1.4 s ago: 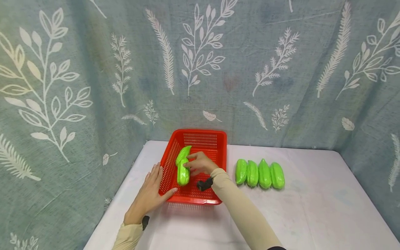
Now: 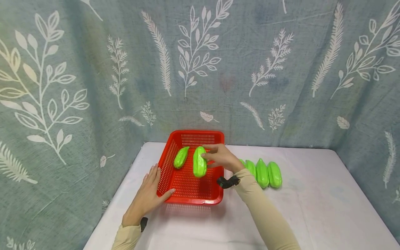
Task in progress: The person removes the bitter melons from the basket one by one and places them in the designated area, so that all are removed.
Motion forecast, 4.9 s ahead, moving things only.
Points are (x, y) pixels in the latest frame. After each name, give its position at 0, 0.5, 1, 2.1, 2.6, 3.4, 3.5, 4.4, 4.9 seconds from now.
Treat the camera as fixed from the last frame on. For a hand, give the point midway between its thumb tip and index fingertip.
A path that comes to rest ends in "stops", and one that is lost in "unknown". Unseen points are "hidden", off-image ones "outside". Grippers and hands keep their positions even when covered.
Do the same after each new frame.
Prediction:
green bitter melon: (200, 162) (215, 159) (233, 155) (270, 157) (282, 163) (287, 173) (287, 173) (282, 174) (282, 175)
right hand: (194, 151) (210, 148) (229, 145) (268, 148) (280, 154) (284, 165) (283, 165) (277, 165) (275, 166)

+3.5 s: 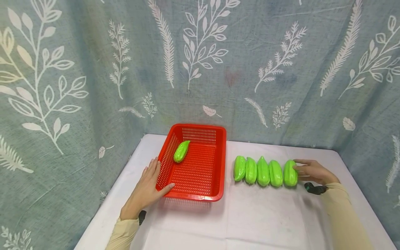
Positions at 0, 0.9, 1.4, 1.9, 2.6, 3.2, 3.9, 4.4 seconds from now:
right hand: (285, 164) (279, 164) (277, 165) (282, 161) (265, 134) (223, 130) (194, 139) (183, 145)

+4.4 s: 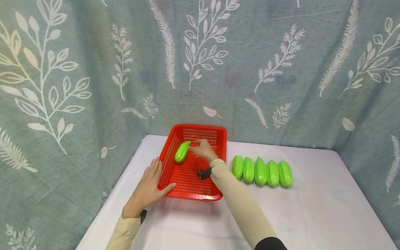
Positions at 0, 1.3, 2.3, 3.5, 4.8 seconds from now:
right hand: (184, 145) (177, 155) (173, 156) (178, 150) (172, 162)

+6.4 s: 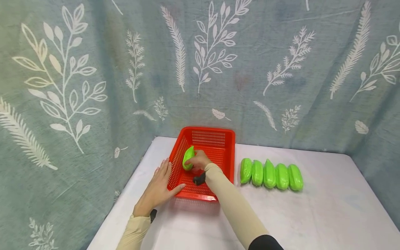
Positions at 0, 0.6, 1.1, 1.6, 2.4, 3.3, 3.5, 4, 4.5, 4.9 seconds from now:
green bitter melon: (188, 158) (190, 151) (199, 147) (212, 147) (239, 151) (274, 153) (282, 154) (298, 158) (308, 164) (313, 171)
right hand: (180, 158) (185, 149) (194, 145) (207, 146) (235, 151) (271, 153) (278, 154) (295, 159) (306, 167) (308, 174)

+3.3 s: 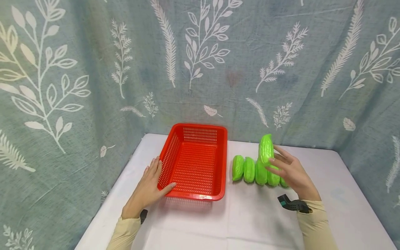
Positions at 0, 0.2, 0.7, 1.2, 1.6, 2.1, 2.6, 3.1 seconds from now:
green bitter melon: (266, 151) (274, 152) (289, 155) (299, 162) (303, 168) (301, 172) (299, 174) hidden
right hand: (263, 151) (271, 152) (287, 157) (297, 164) (299, 171) (297, 175) (297, 177) unknown

